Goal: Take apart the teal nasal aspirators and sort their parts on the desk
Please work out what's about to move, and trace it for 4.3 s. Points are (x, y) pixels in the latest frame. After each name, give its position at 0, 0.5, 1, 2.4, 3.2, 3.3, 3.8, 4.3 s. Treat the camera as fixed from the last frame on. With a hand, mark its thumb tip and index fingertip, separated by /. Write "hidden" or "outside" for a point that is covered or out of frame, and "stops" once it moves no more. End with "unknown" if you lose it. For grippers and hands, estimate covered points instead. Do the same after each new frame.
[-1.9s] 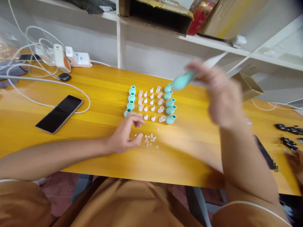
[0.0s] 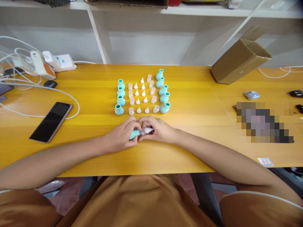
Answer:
teal aspirator bulb: (134, 134) (131, 133) (127, 132) (128, 130) (130, 130) (131, 129) (130, 127) (129, 127)
clear plastic connector tube: (142, 132) (141, 131) (135, 131) (138, 128) (140, 128) (141, 127) (140, 124) (140, 123)
white nozzle tip: (148, 130) (148, 129) (141, 131) hidden hidden hidden hidden hidden
left hand: (136, 135)/(140, 131) (141, 134)/(141, 131) (139, 134)/(140, 130) (141, 132)/(139, 130) (142, 132)/(140, 130) (141, 131)/(140, 129) (139, 127)/(138, 124) (138, 128)/(139, 124)
right hand: (139, 141)/(137, 124) (148, 118)/(140, 117) (138, 124)/(137, 119) (149, 140)/(149, 144) (151, 140)/(148, 141) (153, 135)/(151, 138) (141, 162)/(148, 167) (144, 134)/(150, 136)

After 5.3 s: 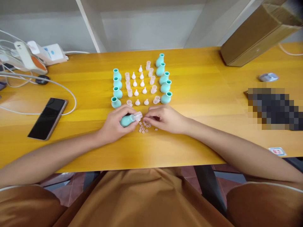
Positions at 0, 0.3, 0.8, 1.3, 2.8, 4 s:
teal aspirator bulb: (126, 120) (127, 123) (129, 127) (127, 130) (124, 123) (112, 70)
clear plastic connector tube: (137, 117) (138, 121) (139, 127) (137, 128) (134, 120) hidden
left hand: (137, 121)/(136, 117) (140, 125)/(136, 121) (136, 128)/(137, 126) (134, 132)/(133, 127) (131, 123)/(119, 122) (113, 64)/(112, 62)
right hand: (144, 120)/(147, 124) (141, 125)/(140, 120) (143, 129)/(139, 125) (136, 67)/(132, 63) (114, 129)/(141, 124) (119, 70)/(122, 66)

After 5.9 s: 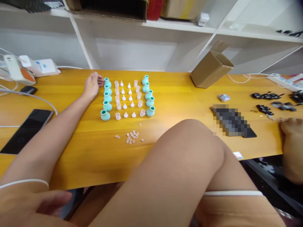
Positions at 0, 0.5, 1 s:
left hand: (93, 65)/(100, 79) (96, 73)/(100, 80) (98, 75)/(100, 80)

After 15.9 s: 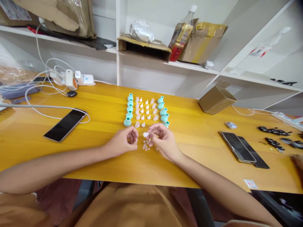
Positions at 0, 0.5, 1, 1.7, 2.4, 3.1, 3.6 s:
white nozzle tip: (146, 134) (143, 142) (144, 141) (144, 142) (145, 141) (147, 139) (158, 136)
right hand: (147, 134)/(150, 131) (145, 143)/(147, 141) (147, 144)/(146, 143) (146, 144)/(146, 143) (147, 143)/(148, 142) (150, 140)/(151, 139) (162, 136)/(162, 136)

